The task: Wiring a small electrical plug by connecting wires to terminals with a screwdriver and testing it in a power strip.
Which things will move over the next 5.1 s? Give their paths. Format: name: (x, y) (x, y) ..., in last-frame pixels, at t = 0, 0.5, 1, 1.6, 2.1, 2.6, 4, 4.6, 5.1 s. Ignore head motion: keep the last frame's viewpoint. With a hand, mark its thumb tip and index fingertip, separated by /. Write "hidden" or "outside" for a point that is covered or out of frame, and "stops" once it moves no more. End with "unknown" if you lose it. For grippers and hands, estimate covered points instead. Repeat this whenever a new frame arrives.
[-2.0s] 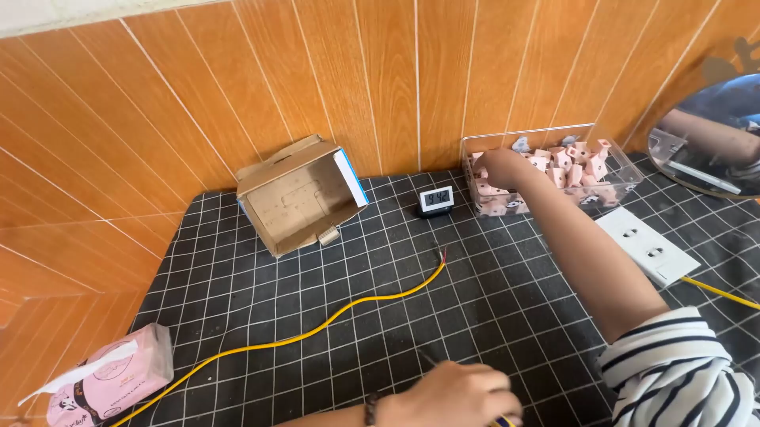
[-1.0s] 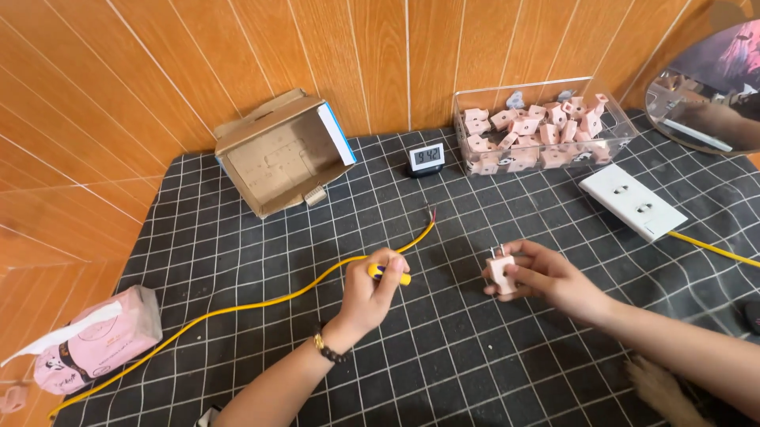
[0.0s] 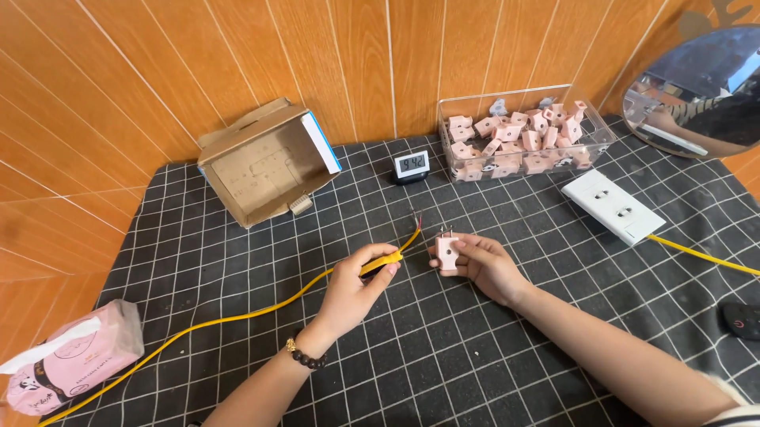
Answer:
yellow-handled screwdriver: (393, 257) (398, 269) (390, 267) (388, 273) (377, 274) (350, 254) (393, 281) (385, 270) (395, 277)
pink plug housing: (449, 254) (446, 250) (453, 250) (447, 258) (462, 239) (461, 246) (453, 251) stops
yellow cable with stripped wire ends: (258, 313) (258, 313) (258, 313) (258, 313) (258, 313) (252, 299) (259, 295) stops
left hand: (396, 266)/(397, 247) (396, 276)/(401, 262) (386, 273)/(395, 265) (384, 271)/(390, 274) (370, 271)/(379, 263) (353, 262)/(349, 252) (395, 287)/(396, 261) (383, 277)/(387, 259) (389, 283)/(399, 269)
right hand: (453, 241)/(435, 234) (458, 243)/(435, 235) (464, 238)/(450, 247) (445, 259)/(448, 261) (470, 231)/(465, 240) (471, 237)/(465, 245) (452, 264)/(455, 252) (460, 258)/(453, 256) (470, 254)/(453, 249)

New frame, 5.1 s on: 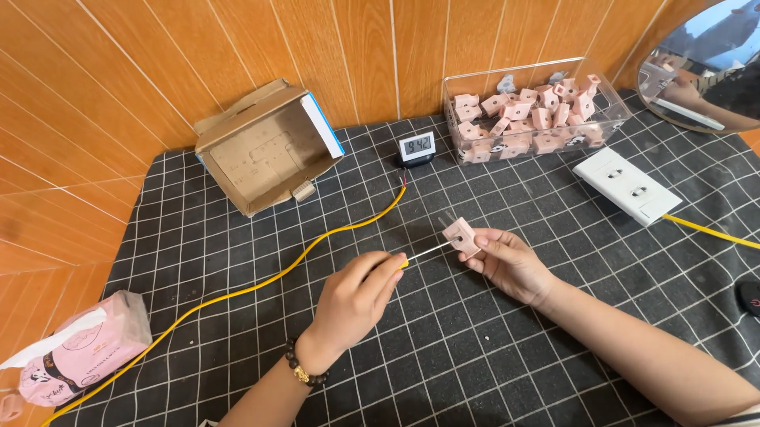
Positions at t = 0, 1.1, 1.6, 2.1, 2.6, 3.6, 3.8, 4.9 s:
left hand: (397, 270)/(407, 255) (382, 246)/(402, 271) (389, 248)/(396, 260) (401, 271)/(400, 244) (396, 260)/(400, 248) (399, 263)/(399, 240) (379, 249)/(388, 260) (380, 251)/(390, 259)
right hand: (478, 238)/(460, 233) (456, 255)/(459, 237) (457, 255)/(460, 239) (466, 255)/(465, 243) (461, 254)/(462, 241) (460, 252)/(462, 241) (455, 259)/(457, 246) (456, 257)/(457, 247)

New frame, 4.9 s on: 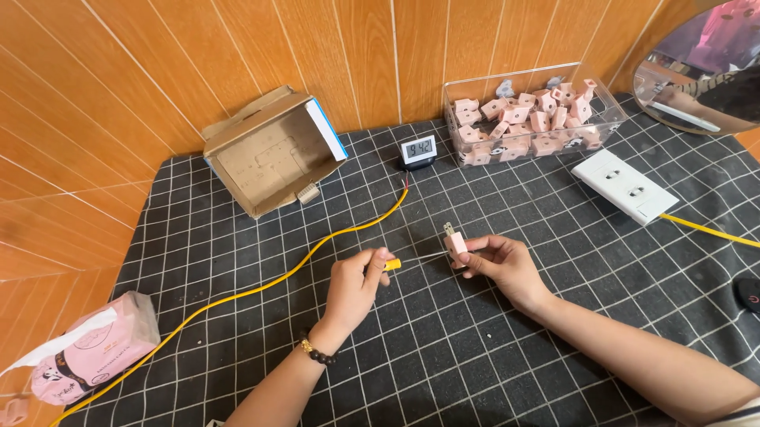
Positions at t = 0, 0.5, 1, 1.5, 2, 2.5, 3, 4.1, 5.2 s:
pink plug housing: (456, 246) (457, 245) (458, 242) (457, 246) (456, 243) (458, 244) (455, 248) (454, 251) (489, 208)
left hand: (383, 251)/(393, 260) (401, 265)/(399, 247) (394, 259)/(397, 247) (392, 259)/(395, 262) (394, 265)/(394, 246) (389, 257)/(397, 262) (388, 258)/(398, 266) (384, 255)/(394, 263) (388, 261)/(398, 269)
right hand: (458, 258)/(458, 248) (458, 257)/(459, 247) (458, 254)/(460, 244) (457, 256)/(458, 246) (457, 256)/(458, 245) (457, 257)/(458, 231) (463, 258)/(464, 232) (465, 249)/(460, 243) (490, 222)/(479, 192)

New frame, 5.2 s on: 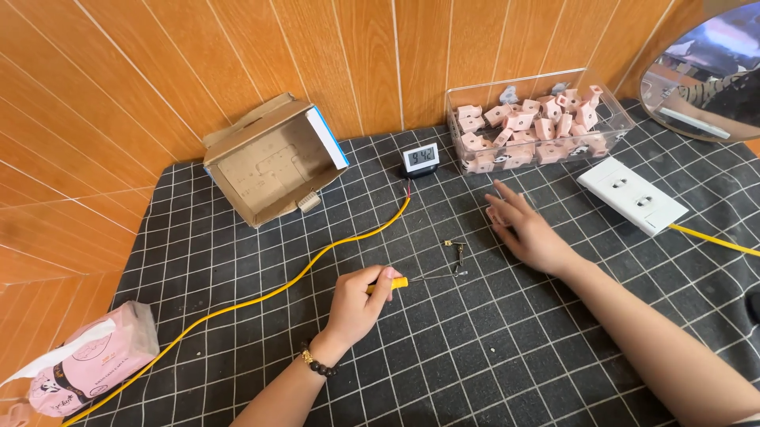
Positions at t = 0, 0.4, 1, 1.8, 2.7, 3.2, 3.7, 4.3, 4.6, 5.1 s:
yellow-handled screwdriver: (400, 282) (396, 277) (394, 277) (400, 271) (404, 274) (402, 279) (399, 280) (388, 270) stops
metal plug prong: (460, 253) (465, 251) (473, 248) (467, 260) (471, 259) (467, 263) (471, 262) (474, 255) (475, 260) (477, 269)
metal plug prong: (452, 243) (452, 243) (452, 243) (452, 243) (452, 243) (452, 243) (452, 243) (452, 243) (452, 243) (471, 253)
left hand: (391, 270)/(401, 278) (385, 267)/(396, 275) (382, 267)/(394, 273) (398, 274)/(405, 267) (405, 282)/(408, 259) (396, 269)/(404, 269) (408, 276)/(409, 268) (375, 255)/(390, 267) stops
right hand: (495, 229)/(484, 198) (472, 265)/(451, 255) (476, 252)/(469, 244) (471, 258)/(463, 254) (471, 262)/(470, 256) (466, 268)/(466, 261) (469, 266)/(468, 258) (478, 259)/(478, 258) (471, 265)/(471, 258) (490, 259)/(475, 253)

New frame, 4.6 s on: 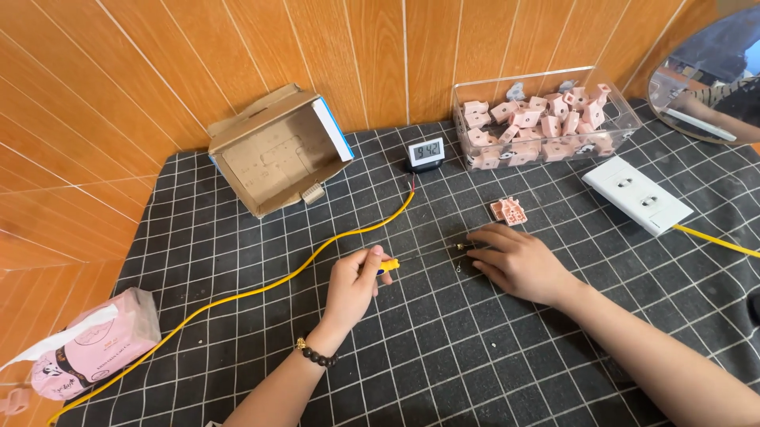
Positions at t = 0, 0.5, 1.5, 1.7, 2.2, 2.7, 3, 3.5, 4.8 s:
yellow-handled screwdriver: (391, 264) (392, 264) (406, 269) (409, 272) (415, 272) (408, 276) (409, 269) (407, 279) (394, 258)
metal plug prong: (463, 246) (477, 249) (480, 250) (478, 254) (478, 258) (476, 257) stops
left hand: (379, 250)/(394, 262) (379, 250)/(393, 262) (405, 275)/(412, 260) (406, 276)/(414, 264) (405, 279)/(420, 276) (399, 266)/(409, 273) (406, 269)/(411, 262) (400, 266)/(408, 276) (393, 253)/(392, 245)
right hand: (474, 261)/(474, 255) (493, 256)/(478, 250) (481, 249)/(465, 239) (478, 255)/(465, 246) (476, 261)/(470, 255) (472, 262)/(472, 257) (473, 261)/(473, 255) (472, 262)/(471, 255) (469, 258)/(467, 249)

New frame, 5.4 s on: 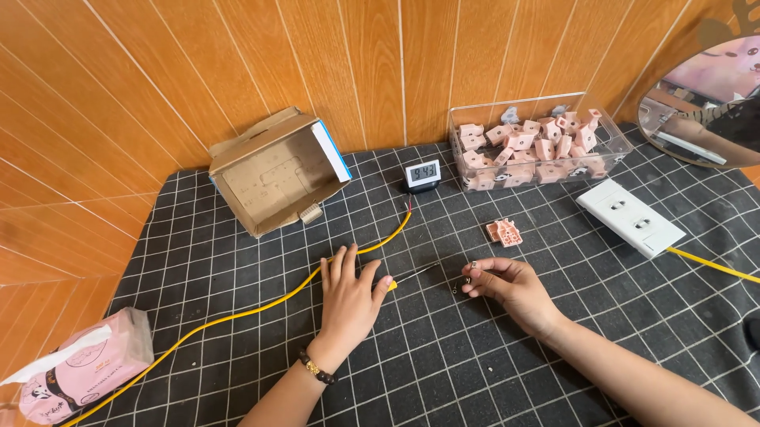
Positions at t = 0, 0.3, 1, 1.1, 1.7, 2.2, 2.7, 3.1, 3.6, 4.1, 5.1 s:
yellow-handled screwdriver: (392, 285) (392, 285) (392, 285) (392, 285) (392, 285) (392, 285) (392, 285) (392, 285) (392, 285) (393, 291) (396, 304)
yellow cable with stripped wire ends: (271, 304) (268, 327) (290, 363) (289, 366) (278, 366) (263, 368) (267, 362) (268, 363) (268, 359) (267, 376) (264, 374)
metal plug prong: (470, 273) (471, 274) (455, 317) (454, 315) (461, 311) (464, 280) (460, 287) (460, 296) (462, 298) (462, 295) (459, 290)
left hand: (388, 276)/(375, 264) (392, 284)/(381, 273) (416, 321)/(443, 288) (421, 318)/(441, 281) (420, 311)/(430, 277) (427, 317)/(440, 291) (431, 327)/(456, 306) (433, 333)/(461, 313) (435, 340)/(465, 323) (402, 309)/(417, 289) (390, 296)/(398, 308)
right hand: (472, 271)/(465, 268) (473, 272)/(464, 270) (455, 316)/(445, 313) (455, 316)/(446, 311) (463, 313)/(456, 311) (475, 279)/(465, 271) (474, 282)/(464, 276) (469, 292)/(459, 290) (467, 295)/(455, 291) (464, 297)/(458, 287) (463, 286)/(460, 276)

